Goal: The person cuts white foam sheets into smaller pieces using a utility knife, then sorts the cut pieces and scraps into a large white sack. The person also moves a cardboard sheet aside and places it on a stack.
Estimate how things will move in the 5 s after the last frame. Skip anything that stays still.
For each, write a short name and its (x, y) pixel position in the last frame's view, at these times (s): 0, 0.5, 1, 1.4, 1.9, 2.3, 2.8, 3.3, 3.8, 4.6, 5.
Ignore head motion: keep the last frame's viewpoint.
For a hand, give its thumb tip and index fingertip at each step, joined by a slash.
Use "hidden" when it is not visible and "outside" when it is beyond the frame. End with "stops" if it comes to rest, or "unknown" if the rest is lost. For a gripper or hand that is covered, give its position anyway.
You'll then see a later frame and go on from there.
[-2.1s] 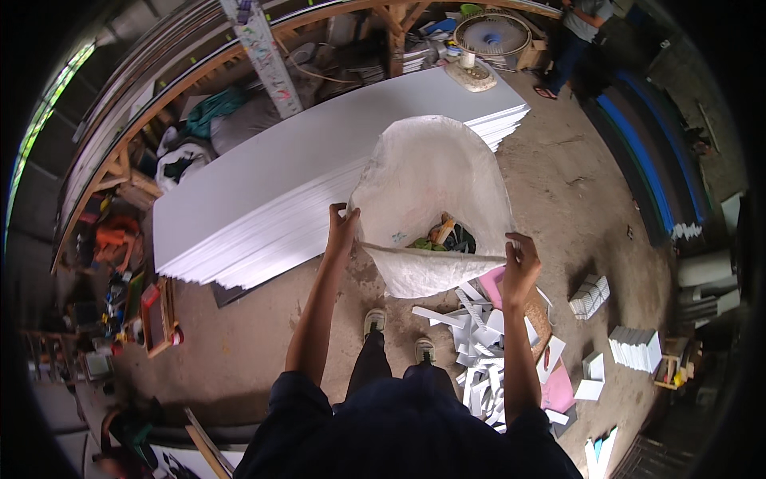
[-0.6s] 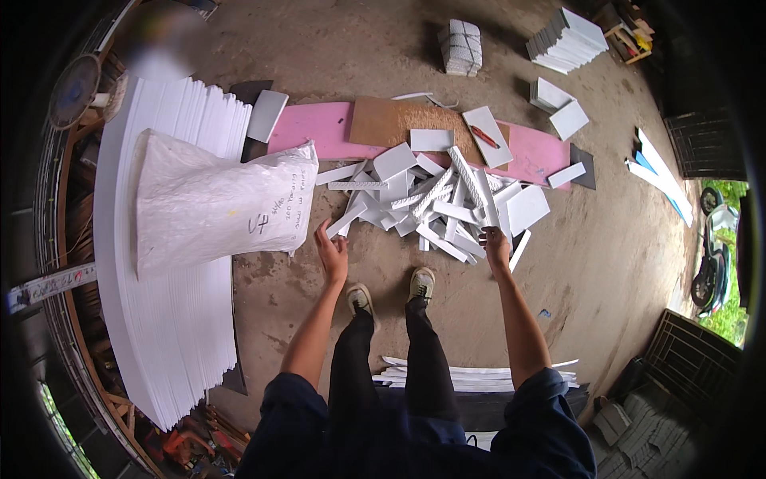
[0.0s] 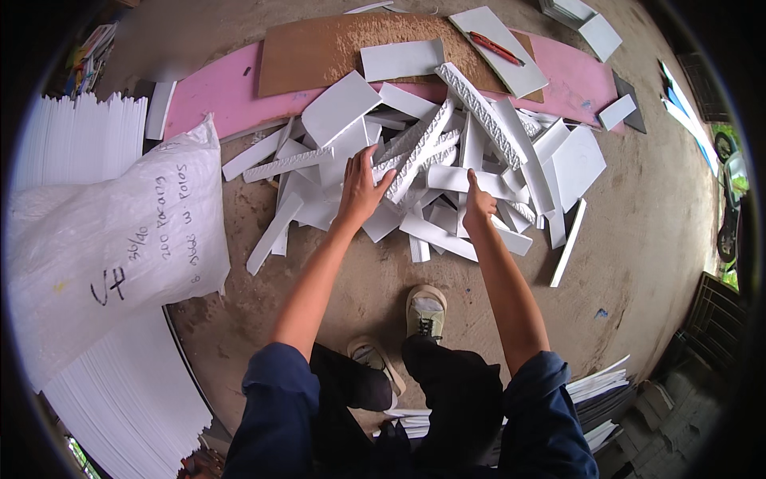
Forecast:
bunch of textured white foam scraps: (407, 162) (416, 170) (286, 135) (255, 192) (40, 262) hidden hidden hidden hidden hidden hidden
bunch of wide white foam strips: (467, 180) (472, 192) (477, 185) (387, 154) (115, 11) hidden hidden hidden hidden hidden hidden
bunch of flat white foam offcuts: (335, 150) (335, 150) (335, 150) (335, 150) (335, 150) (335, 150) (335, 150) (335, 150) (335, 150) (335, 150) (335, 169)
left hand: (393, 173)/(373, 146) (415, 185)/(390, 153) (307, 128)/(287, 121) (276, 180)/(265, 173) (155, 241)/(152, 221) unknown
right hand: (466, 169)/(483, 203) (451, 184)/(472, 187) (464, 178)/(459, 172) (396, 190)/(416, 164) (268, 134)/(286, 116) unknown

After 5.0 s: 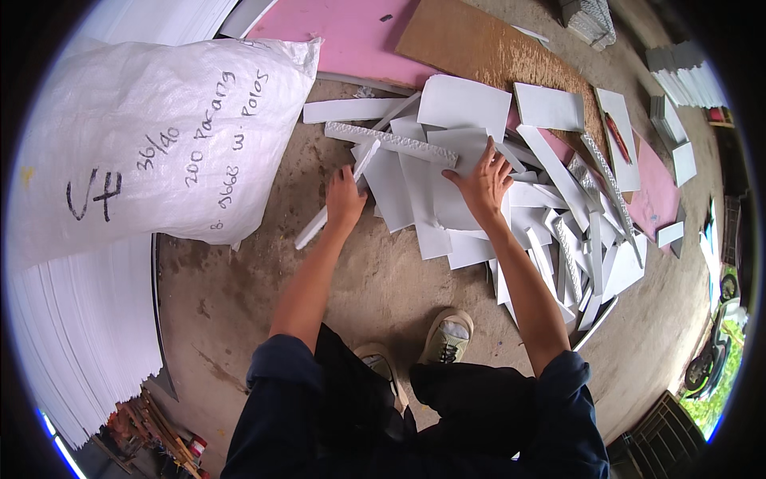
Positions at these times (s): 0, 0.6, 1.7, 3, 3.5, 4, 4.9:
large white woven sack: (156, 150) (156, 150) (156, 150) (157, 130) (154, 139) (160, 141) (187, 122)
bunch of flat white foam offcuts: (437, 168) (437, 155) (663, 81) hidden hidden hidden hidden
left hand: (364, 192)/(348, 171) (368, 162)/(377, 165) (126, 392)/(246, 183) unknown
right hand: (449, 175)/(496, 142) (467, 138)/(480, 127) unknown

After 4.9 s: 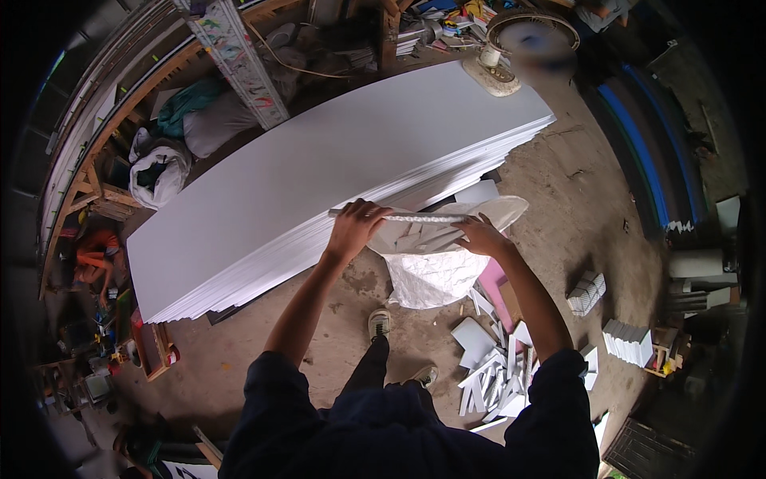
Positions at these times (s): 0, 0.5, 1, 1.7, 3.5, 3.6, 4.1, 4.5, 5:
large white woven sack: (433, 254) (444, 257) (421, 240) stops
bunch of broad white foam panels: (474, 340) (474, 340) (474, 340) (474, 340) (472, 346) (473, 345) (473, 337) (497, 351) (544, 363)
bunch of plain white foam strips: hidden hidden hidden (487, 396) (469, 383) (470, 382) (488, 389) (509, 364) (563, 371)
left hand: (383, 221)/(387, 210) (459, 253)/(459, 244) (434, 259)/(444, 244) (479, 372)/(491, 364) (470, 347)/(469, 336) (471, 346)/(470, 335) (471, 338)/(470, 325) (492, 349)/(489, 333) (535, 364)/(529, 348)
right hand: (461, 244)/(455, 228) (499, 270)/(502, 267) (518, 287)/(522, 272) (498, 398)/(501, 398) (462, 386)/(482, 383) (462, 386)/(481, 383) (483, 386)/(494, 386) (515, 363)/(516, 356) (566, 371)/(585, 346)

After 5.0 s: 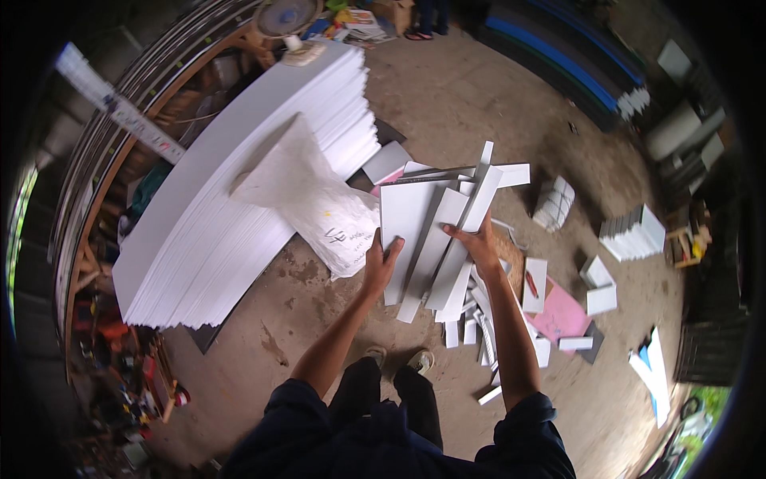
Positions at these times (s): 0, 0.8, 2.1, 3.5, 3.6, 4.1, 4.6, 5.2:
large white woven sack: (311, 198) (311, 198) (337, 208) (321, 206) stops
bunch of broad white foam panels: (413, 234) (227, 125) hidden hidden hidden hidden hidden hidden
bunch of plain white foam strips: (457, 239) (250, 100) hidden hidden hidden hidden hidden hidden
flat foam piece and narrow strip: (454, 319) (454, 319) (454, 319) (454, 319) (454, 319) (451, 317) (456, 317) (444, 305)
bundle of long white foam strips: hidden hidden hidden (491, 322) (491, 322) (488, 314) (478, 312) (485, 295)
left hand: (400, 239)/(390, 227) (217, 159)/(223, 153) (262, 205)/(248, 184) (454, 322)/(457, 310) (457, 317)/(460, 304) (448, 318)/(443, 314) (462, 316)/(449, 308) (444, 302)/(434, 294)
right hand: (445, 229)/(470, 197) (235, 105)/(252, 77) (318, 181)/(324, 163) (483, 345)/(502, 338) (484, 341)/(503, 334) (491, 328)/(497, 319) (478, 326)/(488, 311) (473, 300)/(492, 294)

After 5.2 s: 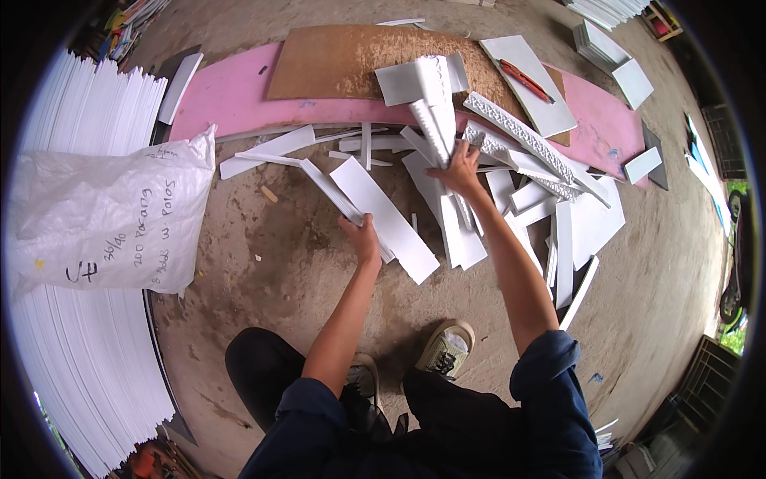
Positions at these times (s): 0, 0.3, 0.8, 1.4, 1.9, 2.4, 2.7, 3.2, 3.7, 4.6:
large white woven sack: (117, 222) (117, 222) (117, 222) (117, 222) (117, 222) (117, 222) (117, 222) (128, 221) (110, 204) (106, 233)
flat foam piece and narrow strip: (371, 218) (352, 218) (410, 209) (402, 153) hidden hidden hidden hidden hidden hidden
bundle of long white foam strips: (443, 150) (434, 153) (449, 192) (465, 140) hidden hidden hidden hidden hidden hidden
left hand: (369, 213)/(344, 210) (350, 217)/(327, 216) (424, 214)/(396, 204) (412, 193)/(371, 148) unknown
right hand: (427, 174)/(457, 141) (424, 177)/(459, 140) (436, 223)/(457, 188) (435, 200)/(473, 139) unknown

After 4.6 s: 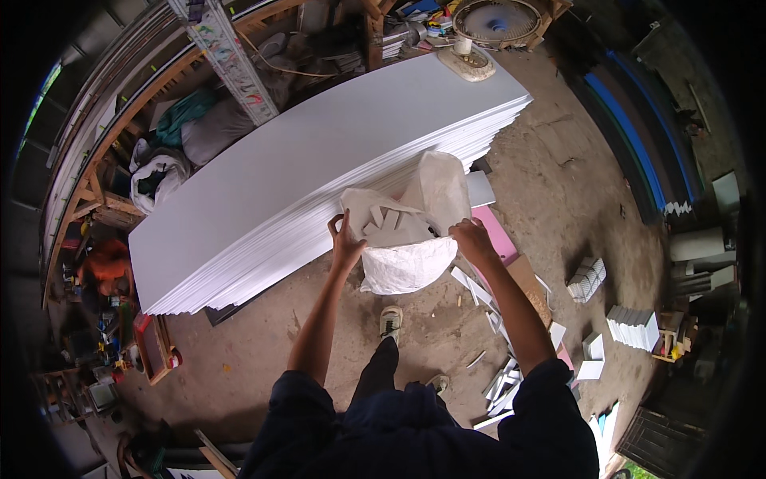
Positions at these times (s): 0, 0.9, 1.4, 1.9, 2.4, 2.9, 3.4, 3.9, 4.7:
large white woven sack: (407, 234) (395, 224) stops
bunch of mixed white foam scraps: hidden (517, 378) (517, 378) (517, 378) (514, 376) (506, 382) (507, 382) (527, 366) (509, 362)
bunch of narrow white foam strips: hidden (502, 399) (502, 399) (502, 399) (510, 396) (504, 418) (491, 424) (503, 429) (520, 367)
left hand: (362, 243)/(347, 206) (498, 382)/(504, 377) (492, 390)/(495, 381) (506, 381)/(516, 370) (502, 375)/(513, 365) (488, 372)/(503, 365) (494, 377)/(507, 370) (520, 369)/(521, 357) (512, 367)/(501, 354)
right hand: (458, 236)/(452, 234) (512, 442)/(512, 438) (498, 417)/(499, 416) (497, 393)/(511, 394) (504, 399)/(510, 398) (498, 422)/(499, 421) (495, 419)/(497, 428) (505, 423)/(507, 435) (511, 372)/(527, 364)

